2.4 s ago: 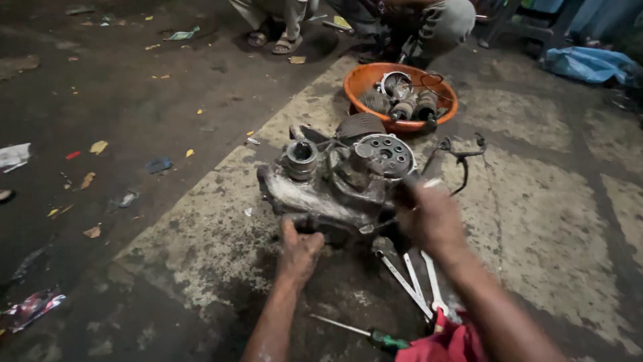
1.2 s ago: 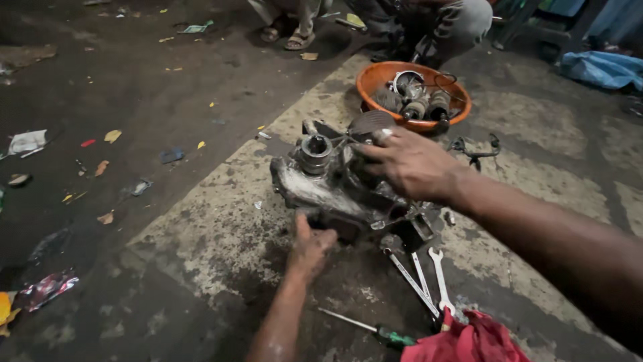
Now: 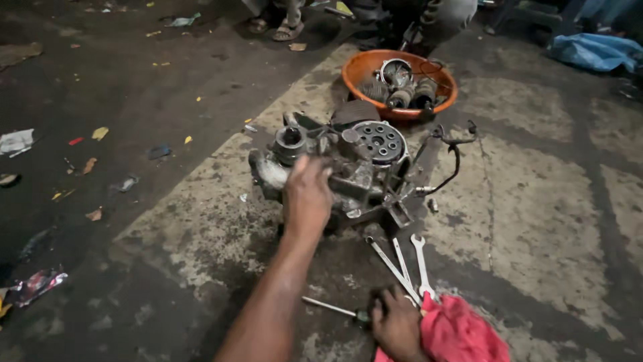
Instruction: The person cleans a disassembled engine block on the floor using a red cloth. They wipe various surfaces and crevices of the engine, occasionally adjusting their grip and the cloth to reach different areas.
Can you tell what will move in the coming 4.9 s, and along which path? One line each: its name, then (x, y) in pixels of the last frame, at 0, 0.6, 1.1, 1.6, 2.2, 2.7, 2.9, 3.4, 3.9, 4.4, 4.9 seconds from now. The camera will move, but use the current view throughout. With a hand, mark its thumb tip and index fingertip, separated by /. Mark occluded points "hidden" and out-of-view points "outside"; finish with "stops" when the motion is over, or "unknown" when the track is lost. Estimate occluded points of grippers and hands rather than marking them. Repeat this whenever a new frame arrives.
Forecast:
left hand: (325, 169)/(327, 160) (341, 158)/(358, 155) (360, 193)/(361, 196) (342, 218)/(348, 216) (308, 206)/(300, 196) (319, 208)/(311, 201) (322, 211)/(309, 202) (325, 213)/(307, 198) (234, 179)/(254, 165) (269, 183)/(280, 176) (295, 192)/(301, 186)
right hand: (377, 304)/(379, 295) (375, 303)/(381, 288) (372, 302)/(380, 288) (351, 229)/(349, 218) (376, 179)/(378, 173) (384, 137)/(374, 125) (379, 144)/(373, 132) (367, 158)/(347, 145) (364, 161)/(348, 145) (348, 171)/(343, 150) (345, 99)/(325, 87)

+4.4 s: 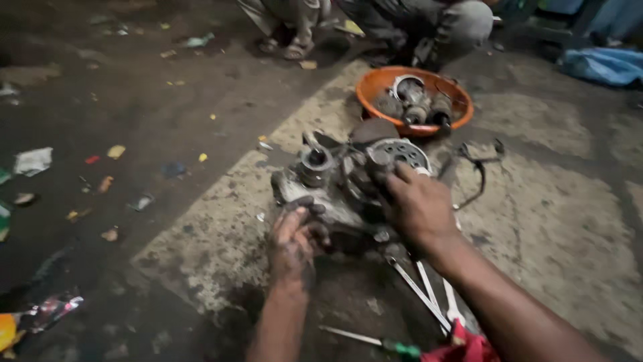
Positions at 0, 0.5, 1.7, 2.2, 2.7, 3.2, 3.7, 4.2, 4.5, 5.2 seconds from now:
left hand: (297, 208)/(307, 200) (323, 217)/(328, 211) (312, 211)/(317, 208) (321, 216)/(325, 211) (323, 219)/(325, 215) (334, 227)/(328, 215) (330, 225)/(326, 213) (330, 226)/(325, 214) (330, 224)/(326, 211) (285, 216)/(276, 213)
right hand: (379, 197)/(375, 175) (379, 124)/(358, 112) (377, 151)/(361, 155) (409, 144)/(384, 136) (414, 161)/(404, 151) (402, 172)/(402, 161) (431, 186)/(424, 178) (400, 146)/(403, 134) (397, 164)/(402, 157) (373, 211)/(376, 200)

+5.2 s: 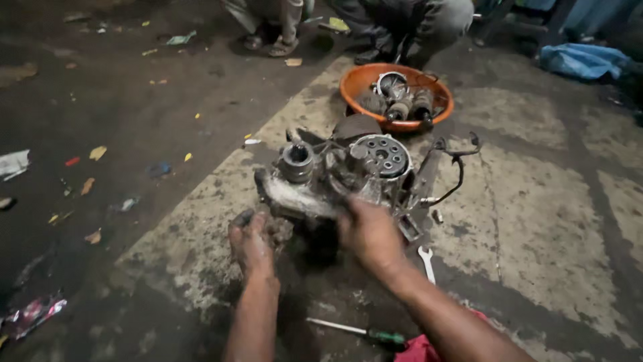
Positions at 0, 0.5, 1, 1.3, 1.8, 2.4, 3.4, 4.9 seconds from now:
left hand: (265, 213)/(257, 210) (277, 213)/(273, 210) (279, 217)/(275, 209) (276, 217)/(272, 207) (275, 219)/(272, 205) (271, 221)/(269, 204) (259, 218)/(263, 199) (272, 215)/(269, 215)
right hand: (348, 203)/(351, 193) (327, 232)/(321, 209) (313, 227)/(308, 201) (313, 225)/(315, 215) (310, 210)/(314, 200) (311, 210)/(317, 200) (316, 212)/(323, 200) (321, 147)/(322, 146)

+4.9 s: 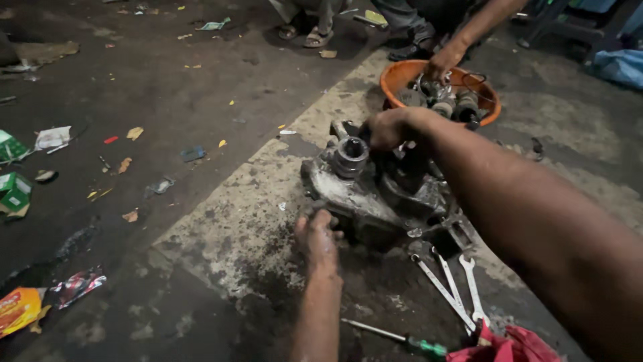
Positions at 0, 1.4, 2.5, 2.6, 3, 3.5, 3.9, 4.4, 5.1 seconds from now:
left hand: (325, 214)/(321, 213) (360, 219)/(365, 219) (323, 178)/(327, 173) (324, 179)/(322, 173) (328, 162)/(329, 154) (339, 140)/(346, 138) (335, 148)/(337, 139) (312, 146)/(313, 139) (323, 147)/(327, 136)
right hand: (374, 148)/(373, 146) (378, 252)/(394, 234) (416, 324)/(418, 317) (417, 323)/(423, 315) (412, 322)/(417, 311) (412, 319)/(415, 309) (412, 314)/(418, 304) (415, 313)/(419, 307) (412, 319)/(415, 316)

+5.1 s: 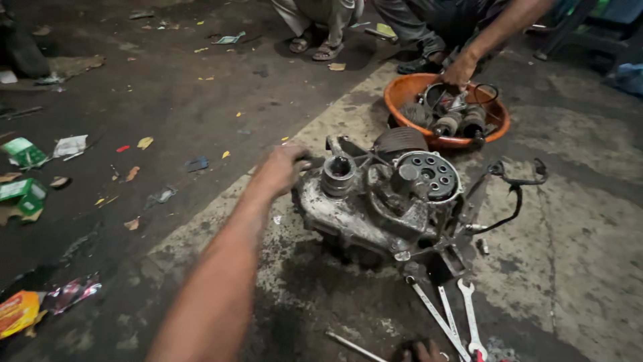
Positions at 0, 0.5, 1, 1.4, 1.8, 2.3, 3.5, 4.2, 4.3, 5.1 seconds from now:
left hand: (304, 163)/(309, 151) (290, 178)/(291, 171) (305, 182)/(303, 177) (317, 192)/(315, 193) (300, 185)/(298, 186) (296, 196)/(296, 198) (302, 251)/(284, 226) (322, 248)/(302, 227) (320, 249)/(302, 226) (320, 250)/(307, 226)
right hand: (401, 346)/(405, 342) (407, 339)/(413, 338) (403, 346)/(414, 332) (403, 349)/(407, 337) (402, 350)/(409, 336) (402, 350)/(415, 336) (330, 205)/(319, 178) (301, 162)/(297, 155) (302, 162)/(303, 158) (292, 164)/(294, 159)

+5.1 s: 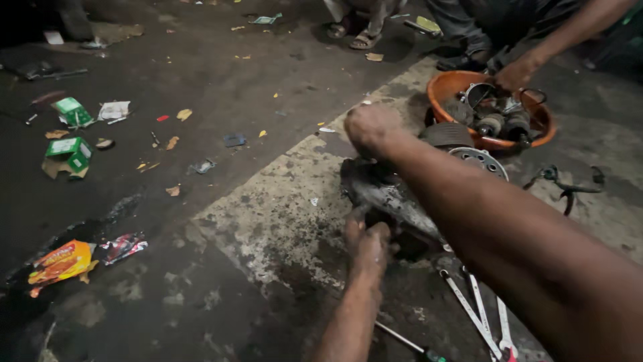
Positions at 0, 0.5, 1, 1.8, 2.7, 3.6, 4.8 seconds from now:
red cloth: outside outside outside outside outside (530, 319) (444, 299)
left hand: (386, 228)/(370, 205) (389, 232)/(385, 212) (390, 232)/(390, 217) (351, 224)/(336, 211) (421, 237)/(428, 245) outside (441, 276)/(442, 272)
right hand: (359, 143)/(361, 139) (364, 148)/(365, 147) (362, 150)/(365, 150) (374, 179)/(375, 177) outside/(589, 358) (567, 301)/(549, 297) (565, 342)/(567, 331)

